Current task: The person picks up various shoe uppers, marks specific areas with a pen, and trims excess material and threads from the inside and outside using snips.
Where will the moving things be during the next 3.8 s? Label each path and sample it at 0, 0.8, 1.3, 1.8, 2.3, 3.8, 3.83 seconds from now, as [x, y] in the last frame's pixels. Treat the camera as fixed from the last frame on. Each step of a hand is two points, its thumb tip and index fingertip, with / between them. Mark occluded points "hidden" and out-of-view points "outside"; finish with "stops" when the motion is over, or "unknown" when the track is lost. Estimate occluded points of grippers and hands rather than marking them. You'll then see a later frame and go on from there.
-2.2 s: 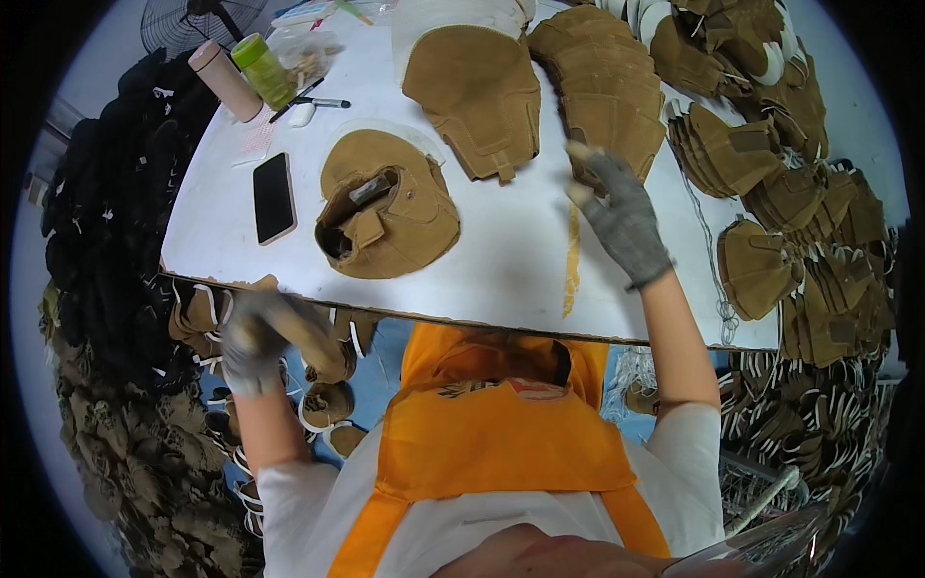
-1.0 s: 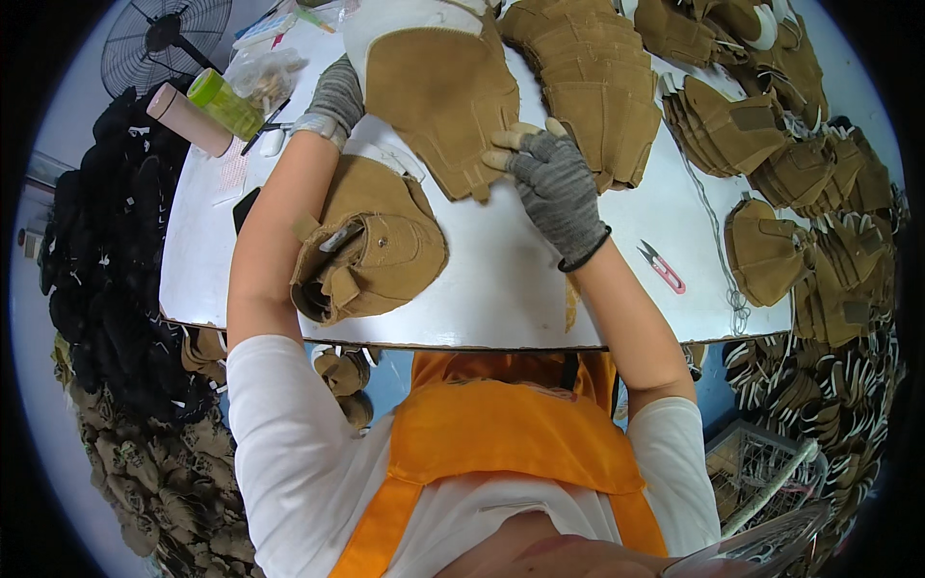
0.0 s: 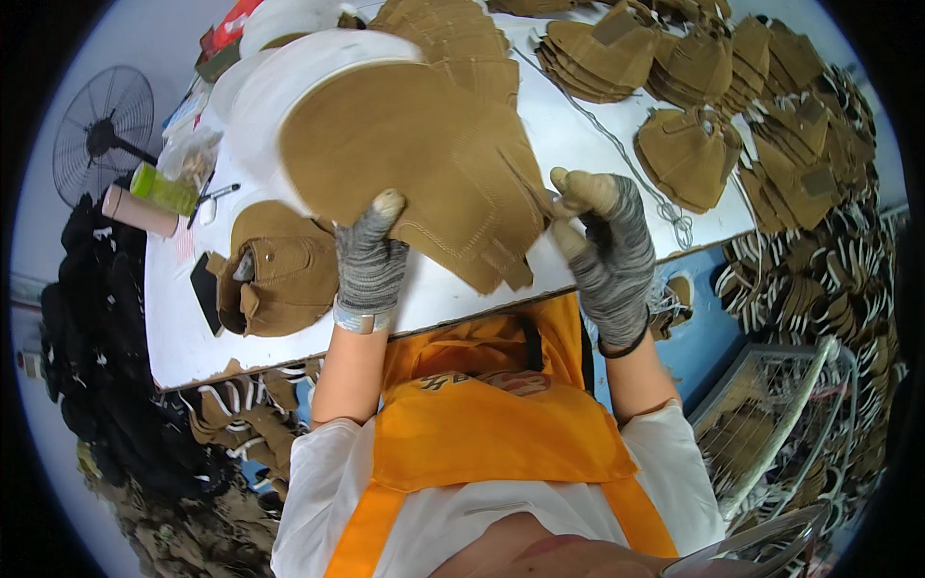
brown shoe upper with white toe lining: [405, 159] [421, 192] [402, 166] [398, 164] [361, 161] [380, 181] [378, 180]
pink thread snips: [562, 205] [562, 205] [562, 205] [562, 205] [584, 181] [540, 185] [537, 184]
left hand: [391, 201]/[389, 172] [360, 227]/[319, 201] [394, 222]/[341, 178] [400, 214]/[355, 181] [362, 212]/[325, 185] [389, 233]/[344, 203] [388, 233]/[348, 204]
right hand: [551, 226]/[560, 184] [541, 207]/[550, 196] [605, 169]/[599, 162] [562, 173]/[568, 172] [577, 192]/[577, 189] [544, 194]/[543, 164] [543, 196]/[540, 167]

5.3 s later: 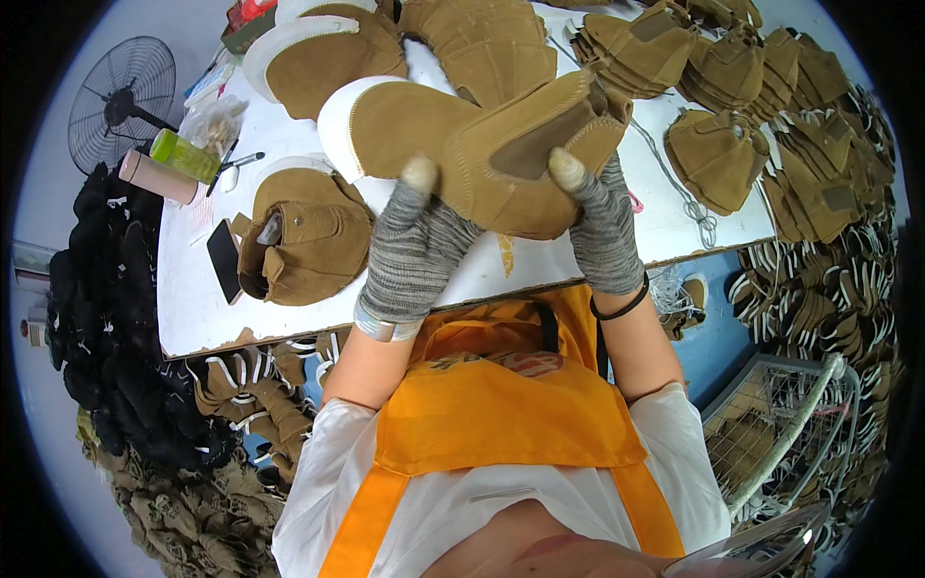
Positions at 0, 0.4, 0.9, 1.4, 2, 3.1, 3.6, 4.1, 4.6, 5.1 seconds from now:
brown shoe upper with white toe lining: [484, 152] [488, 134] [419, 108] [383, 119] [409, 130] [403, 140] [387, 123] [451, 152] stops
pink thread snips: [636, 204] [636, 204] [636, 204] [636, 204] [636, 204] [636, 204] [636, 204] [636, 204] [636, 204] [613, 168]
left hand: [403, 161]/[455, 132] [441, 154]/[493, 140] [322, 154]/[374, 104] [294, 163]/[330, 114] [319, 162]/[361, 118] [329, 197]/[363, 140] [318, 206]/[344, 140] [475, 295]/[469, 300] [486, 234]/[475, 219] [468, 209]/[470, 193]
right hand: [557, 167]/[565, 111] [564, 134]/[551, 117] [520, 170]/[526, 123] [506, 211]/[495, 188] [504, 198]/[513, 170] [544, 150]/[532, 117] [539, 157]/[527, 117] [512, 204]/[506, 181] [518, 227]/[513, 208] [612, 174]/[627, 164]

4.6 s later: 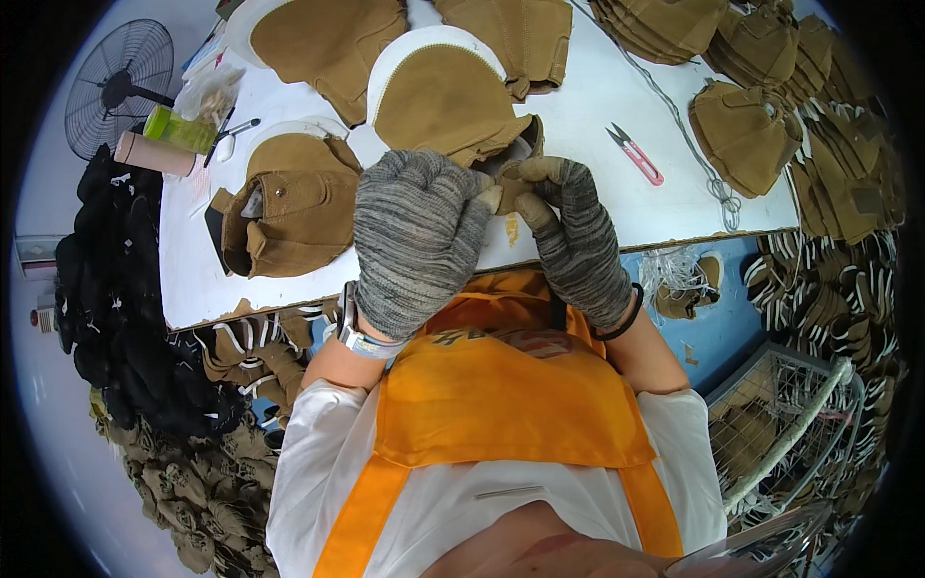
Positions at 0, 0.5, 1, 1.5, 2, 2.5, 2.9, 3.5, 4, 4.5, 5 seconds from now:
pink thread snips: [636, 155] [635, 137] [545, 153] [543, 195] [528, 195] [512, 195] [508, 198] [505, 198] [519, 190] [517, 138] [510, 137]
left hand: [487, 203]/[474, 186] [468, 174]/[471, 157] [475, 185]/[476, 164] [477, 192]/[479, 171] [492, 236]/[475, 192] [472, 204]/[468, 185] [465, 204]/[463, 175] [466, 199]/[470, 182] [482, 140]/[475, 122] [458, 124]/[474, 128] [460, 122]/[474, 130]
right hand: [523, 197]/[519, 175] [633, 143]/[650, 133] [520, 168]/[528, 136] [520, 204]/[524, 178] [529, 231]/[527, 191] [539, 217]/[531, 189] [548, 224]/[523, 184] [545, 215]/[524, 185] [532, 212]/[524, 176] [540, 157]/[533, 125] [512, 154]/[521, 121]

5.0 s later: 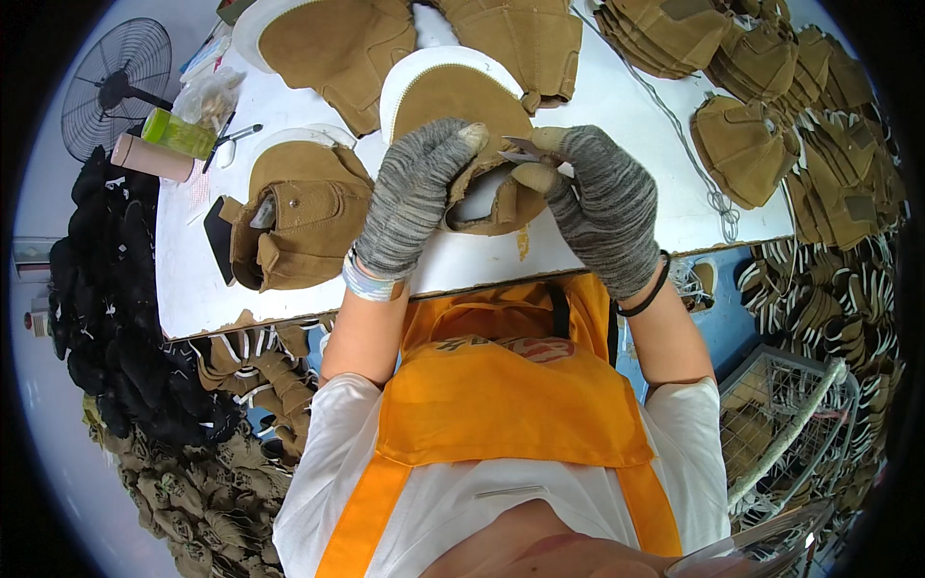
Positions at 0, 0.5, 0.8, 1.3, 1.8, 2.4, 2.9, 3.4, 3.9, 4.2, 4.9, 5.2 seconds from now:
brown shoe upper with white toe lining: [465, 127] [466, 127] [462, 128] [467, 133] [479, 143] [490, 162] [227, 204] [279, 226] [291, 216] [268, 222] [262, 232] [262, 232]
pink thread snips: [532, 155] [547, 150] [514, 159] [597, 155] [649, 156] hidden hidden [673, 180] stops
left hand: [480, 137]/[491, 144] [472, 134]/[487, 144] [464, 147]/[486, 138] [463, 132]/[486, 141] [443, 136]/[465, 135] [441, 186]/[435, 158] [214, 295]/[175, 252] [291, 275]/[233, 208] [323, 265]/[257, 224] [280, 285]/[214, 237] [441, 282]/[453, 255] [442, 283]/[443, 241]
right hand: [530, 171]/[540, 138] [546, 161]/[539, 121] [525, 170]/[520, 137] [587, 115]/[578, 97] [648, 163]/[655, 148] [583, 122]/[586, 134] [218, 73]/[216, 51] [246, 173]/[239, 160] [266, 186]/[259, 170] [392, 88]/[374, 50] [402, 101]/[377, 82] [395, 41]/[390, 29]

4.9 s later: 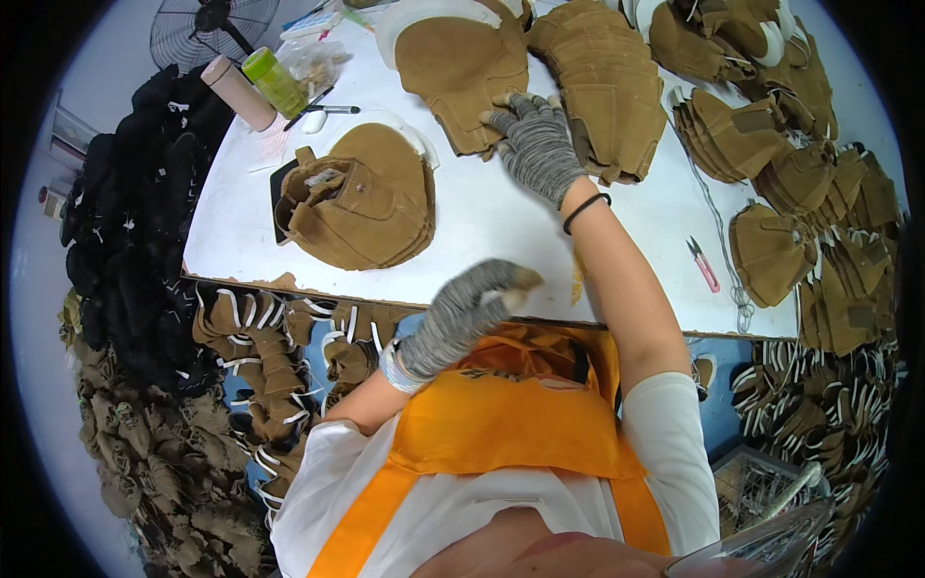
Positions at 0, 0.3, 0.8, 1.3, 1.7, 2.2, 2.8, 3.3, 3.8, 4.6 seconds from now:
brown shoe upper with white toe lining: [460, 75] [481, 75] [539, 179] [549, 195] [535, 200] [530, 193] [522, 193] [505, 173] [547, 204] [492, 177]
left hand: [521, 300]/[531, 282] [513, 304]/[519, 269] [502, 211]/[519, 175] [500, 248]/[514, 211] [502, 255]/[504, 226] [488, 250]/[495, 216] [496, 261]/[499, 226] [430, 218]/[445, 206] [523, 262]/[531, 236] [438, 232]/[455, 200]
right hand: [506, 137]/[492, 113] [536, 87]/[533, 74] [640, 279]/[631, 246] [628, 245]/[638, 234] [619, 254]/[620, 233] [622, 249]/[626, 237] [648, 231]/[654, 213] [666, 241]/[661, 228] [633, 250]/[641, 233] [680, 219]/[686, 206]

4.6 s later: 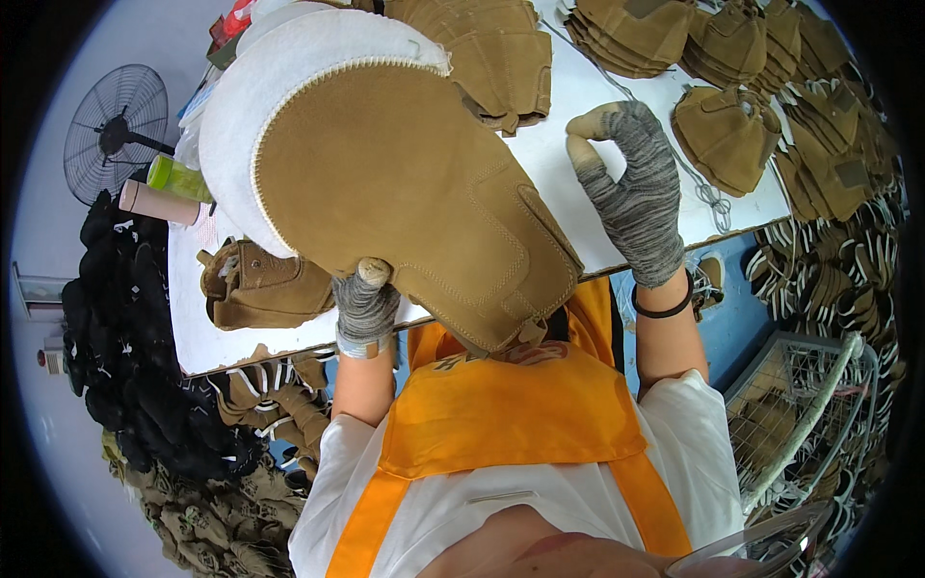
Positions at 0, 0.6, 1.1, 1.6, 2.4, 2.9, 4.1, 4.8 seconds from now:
brown shoe upper with white toe lining: [390, 181] [414, 176] [420, 159] [459, 175] [395, 144] [396, 139] [412, 154] [438, 173]
left hand: [350, 263]/[360, 222] [373, 263]/[379, 213] [357, 194]/[412, 156] [413, 191]/[454, 161] [309, 195]/[337, 156] [320, 195]/[348, 155] [387, 226]/[397, 174] [377, 210]/[419, 175]
right hand: [579, 146]/[579, 128] [521, 183]/[515, 162] [574, 227]/[585, 99] [509, 159]/[541, 94] [564, 132]/[516, 134] [500, 184]/[488, 197] [575, 162]/[560, 148] [545, 200]/[538, 160]

